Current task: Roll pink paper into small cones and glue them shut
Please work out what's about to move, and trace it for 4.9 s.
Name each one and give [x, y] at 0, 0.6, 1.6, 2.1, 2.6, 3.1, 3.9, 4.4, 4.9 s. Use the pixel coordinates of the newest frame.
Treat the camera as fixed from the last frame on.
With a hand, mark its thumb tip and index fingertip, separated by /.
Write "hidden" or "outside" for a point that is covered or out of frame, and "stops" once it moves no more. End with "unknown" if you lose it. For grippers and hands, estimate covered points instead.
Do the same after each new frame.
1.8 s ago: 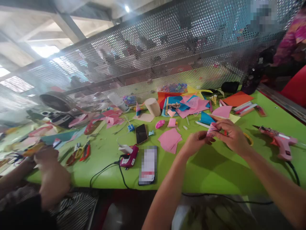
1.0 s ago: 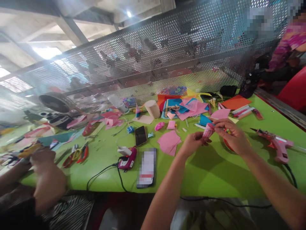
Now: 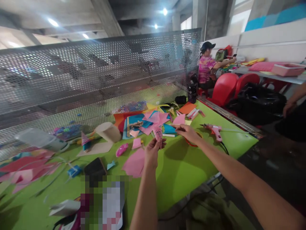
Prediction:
pink paper cone with writing: [158, 134] [155, 135] [153, 147] [155, 146] [156, 145] [156, 144] [157, 145] [154, 146] [153, 147]
left hand: [162, 139]/[162, 139] [159, 138]/[160, 140] [161, 148]/[158, 151] [161, 149]/[159, 149] [159, 147]/[159, 148] [160, 148]/[160, 148] [160, 150]/[161, 147] [159, 151]/[159, 148] [158, 151]/[158, 149]
right hand: [176, 132]/[177, 133] [177, 133]/[178, 132] [183, 134]/[181, 133] [183, 133]/[182, 132] [181, 132]/[181, 130] stops

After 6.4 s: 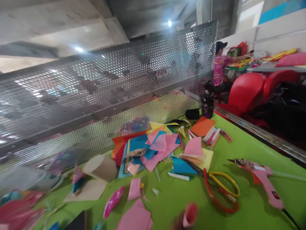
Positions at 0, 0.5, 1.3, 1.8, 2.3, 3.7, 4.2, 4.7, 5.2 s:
pink paper cone with writing: hidden [190, 197] [196, 229] [199, 222] outside outside [190, 209] [185, 217] [188, 212]

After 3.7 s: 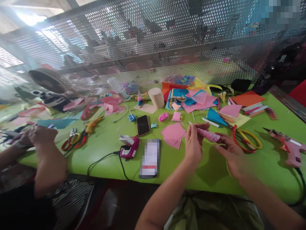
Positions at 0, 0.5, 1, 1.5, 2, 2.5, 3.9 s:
pink paper cone with writing: [209, 135] [226, 131] [221, 132] [221, 133] stops
left hand: [195, 124]/[201, 127] [212, 134]/[212, 131] [224, 136]/[221, 139] [224, 137]/[221, 140] [220, 137]/[221, 142] [219, 135]/[216, 145] [219, 137]/[220, 133]

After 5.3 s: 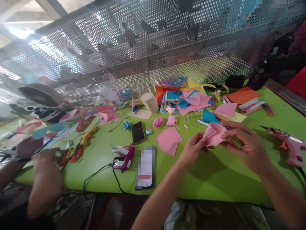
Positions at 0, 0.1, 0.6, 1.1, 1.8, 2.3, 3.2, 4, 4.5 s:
pink paper cone with writing: [214, 135] [214, 135] [215, 136] [217, 136] [218, 134] [223, 134] [217, 140] [220, 139] [221, 138]
left hand: [210, 138]/[209, 139] [210, 137]/[210, 138] [207, 139]/[210, 133] [208, 138]/[214, 132] [210, 138]/[213, 132] [211, 143]/[216, 133] [213, 141]/[214, 148] [213, 141]/[217, 141] [213, 142]/[217, 143]
right hand: [223, 139]/[223, 138] [222, 140]/[222, 139] [221, 141]/[221, 141] [222, 138]/[222, 137] [223, 136]/[228, 132] [224, 135]/[226, 136] [221, 142]/[224, 143] [218, 141]/[226, 145] [221, 138]/[225, 141]

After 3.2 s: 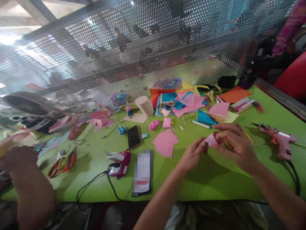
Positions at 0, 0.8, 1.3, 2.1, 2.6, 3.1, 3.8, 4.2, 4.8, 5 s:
pink paper cone with writing: [211, 140] [214, 138] [215, 138] [220, 135] [215, 138] [209, 139] [213, 144] [214, 142] [212, 137] [213, 136]
left hand: [207, 141]/[209, 148] [207, 141]/[212, 141] [207, 142]/[212, 142] [209, 143]/[203, 148] [213, 144]/[216, 141] [204, 139]/[209, 146] [208, 143]/[208, 144] [207, 146]/[210, 148] [208, 144]/[208, 140] [208, 143]/[211, 139]
right hand: [214, 142]/[218, 142] [212, 141]/[220, 144] [215, 138]/[219, 140] [224, 131]/[227, 137] [214, 140]/[220, 143] [214, 144]/[215, 134] [209, 151]/[206, 135] [211, 146]/[208, 136] [213, 140]/[215, 137] [213, 139]/[217, 140]

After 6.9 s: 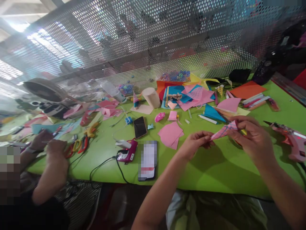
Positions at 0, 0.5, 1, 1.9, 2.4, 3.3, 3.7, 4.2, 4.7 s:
left hand: [213, 136]/[214, 137] [212, 135]/[214, 137] [220, 140]/[221, 143] [211, 133]/[213, 142] [211, 135]/[210, 142] [210, 141]/[212, 144] [213, 138]/[213, 142] [214, 143]/[213, 142] [213, 142]/[212, 142]
right hand: [228, 129]/[235, 134] [229, 128]/[237, 134] [226, 131]/[233, 138] [228, 129]/[230, 131] [231, 127]/[231, 125] [232, 126]/[234, 130] [232, 126]/[236, 132] [230, 127]/[232, 132] [232, 127]/[238, 134]

